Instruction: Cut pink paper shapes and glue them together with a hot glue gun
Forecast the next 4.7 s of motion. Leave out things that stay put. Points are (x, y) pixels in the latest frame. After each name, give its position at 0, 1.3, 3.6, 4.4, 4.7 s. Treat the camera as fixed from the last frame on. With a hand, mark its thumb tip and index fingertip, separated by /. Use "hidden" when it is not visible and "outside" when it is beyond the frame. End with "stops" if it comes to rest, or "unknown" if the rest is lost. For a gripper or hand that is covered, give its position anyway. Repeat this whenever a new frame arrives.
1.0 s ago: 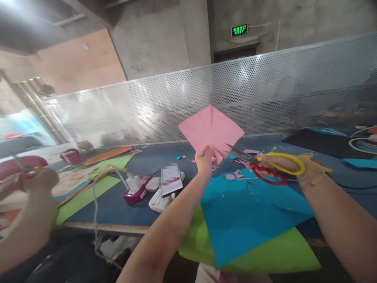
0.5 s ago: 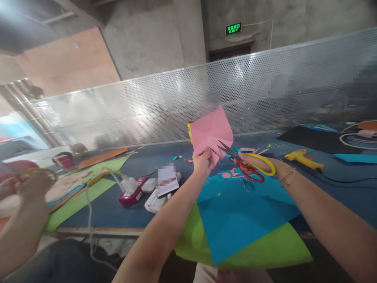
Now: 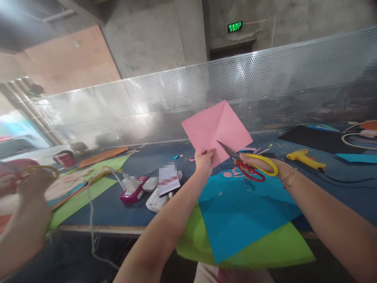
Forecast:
left hand: (217, 149)/(210, 146) (220, 150)/(215, 147) (202, 146)/(202, 144) (205, 146)/(205, 147) (207, 143)/(207, 146)

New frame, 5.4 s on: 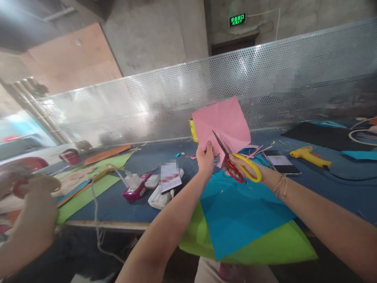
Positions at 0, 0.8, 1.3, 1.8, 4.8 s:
pink paper sheet: (223, 126) (236, 125) (220, 126) (227, 160) (230, 161)
red and yellow scissors: (236, 162) (235, 162) (241, 164) (259, 143) (254, 172)
left hand: (210, 141)/(211, 142) (218, 142)/(218, 143) (208, 142)/(208, 147) (222, 166)/(220, 163) (217, 157)/(222, 155)
right hand: (228, 156)/(227, 165) (227, 154)/(232, 168) (233, 159)/(232, 170) (260, 134)/(248, 145) (258, 180)/(251, 174)

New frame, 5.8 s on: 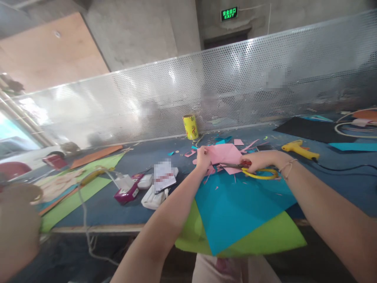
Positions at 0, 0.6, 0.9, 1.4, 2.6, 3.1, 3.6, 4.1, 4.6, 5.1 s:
red and yellow scissors: (247, 167) (249, 161) (240, 167) (233, 169) (238, 167) (229, 170) (230, 170) (226, 169) (224, 169) (222, 169)
left hand: (208, 153)/(210, 151) (214, 147)/(217, 148) (216, 151)/(216, 150) (211, 150)/(212, 150) (212, 150)/(210, 150) (209, 149)/(208, 149) (208, 150)/(208, 150) stops
right hand: (251, 173)/(244, 169) (249, 164)/(245, 163) (239, 169)/(243, 170) (231, 170)/(235, 170) (233, 169)/(235, 170) (229, 170)/(226, 169) (228, 171)/(224, 169) (223, 170)/(224, 167) (221, 170)/(222, 168) (220, 169)/(221, 168)

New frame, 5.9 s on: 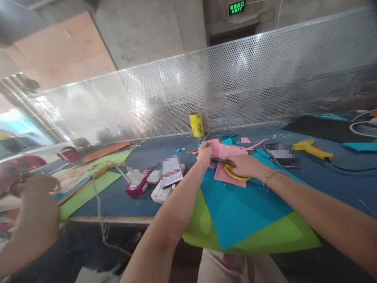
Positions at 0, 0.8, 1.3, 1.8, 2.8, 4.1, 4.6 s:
pink paper sheet: (227, 159) (229, 161) (228, 154) (233, 151) (236, 150) (236, 153) (234, 154)
red and yellow scissors: (229, 167) (242, 151) (242, 141) (253, 138) (256, 139) (266, 143) (252, 140)
left hand: (213, 146)/(213, 146) (206, 143)/(204, 147) (208, 140)/(207, 144) (216, 144)/(220, 141) (226, 143)/(219, 144) (228, 144)/(225, 148) (227, 145)/(225, 148)
right hand: (226, 166)/(229, 166) (241, 153)/(243, 148) (243, 148)/(241, 136) (247, 141)/(248, 131) (242, 141)/(248, 134) (261, 141)/(264, 140) (242, 138)/(245, 139)

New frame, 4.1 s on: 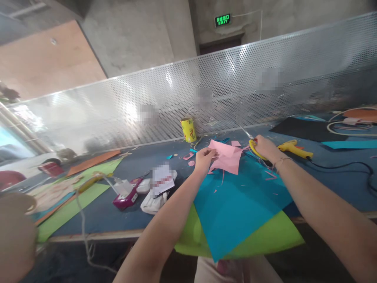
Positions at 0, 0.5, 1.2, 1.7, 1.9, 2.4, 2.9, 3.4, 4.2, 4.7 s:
red and yellow scissors: (254, 145) (240, 144) (234, 146) (237, 144) (234, 147) (239, 143) (234, 151) (227, 160) stops
left hand: (217, 149)/(215, 153) (217, 149)/(215, 152) (215, 152)/(215, 154) (207, 152)/(207, 153) (210, 149)/(210, 154) (224, 156)/(217, 158) (206, 142)/(208, 148) (210, 143)/(210, 152) (215, 145)/(213, 155) (215, 146)/(214, 154)
right hand: (250, 144)/(253, 143) (230, 142)/(233, 143) (224, 153)/(229, 146) (228, 151)/(231, 144) (229, 153)/(229, 148) (229, 147)/(232, 140) unknown

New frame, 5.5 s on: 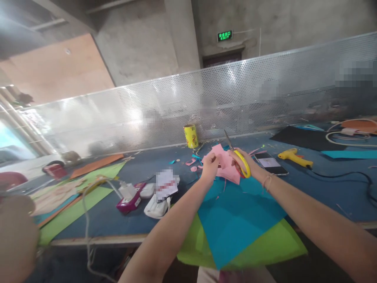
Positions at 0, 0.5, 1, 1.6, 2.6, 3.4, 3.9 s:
red and yellow scissors: (237, 156) (233, 170) (237, 169) stops
small pink paper cutout: (216, 152) (215, 157) (221, 155) (224, 153) (228, 154) (228, 158) (231, 156)
left hand: (222, 155)/(221, 161) (217, 157)/(220, 154) (219, 160)/(224, 158) (224, 158)/(222, 159) (209, 166)/(211, 162) (208, 179)/(209, 175) (230, 170)/(227, 175)
right hand: (228, 152)/(230, 156) (232, 164)/(231, 163) (226, 157)/(223, 158) (227, 157)/(225, 151) (230, 153)/(229, 154) (230, 158)/(230, 158) (233, 153)/(233, 152)

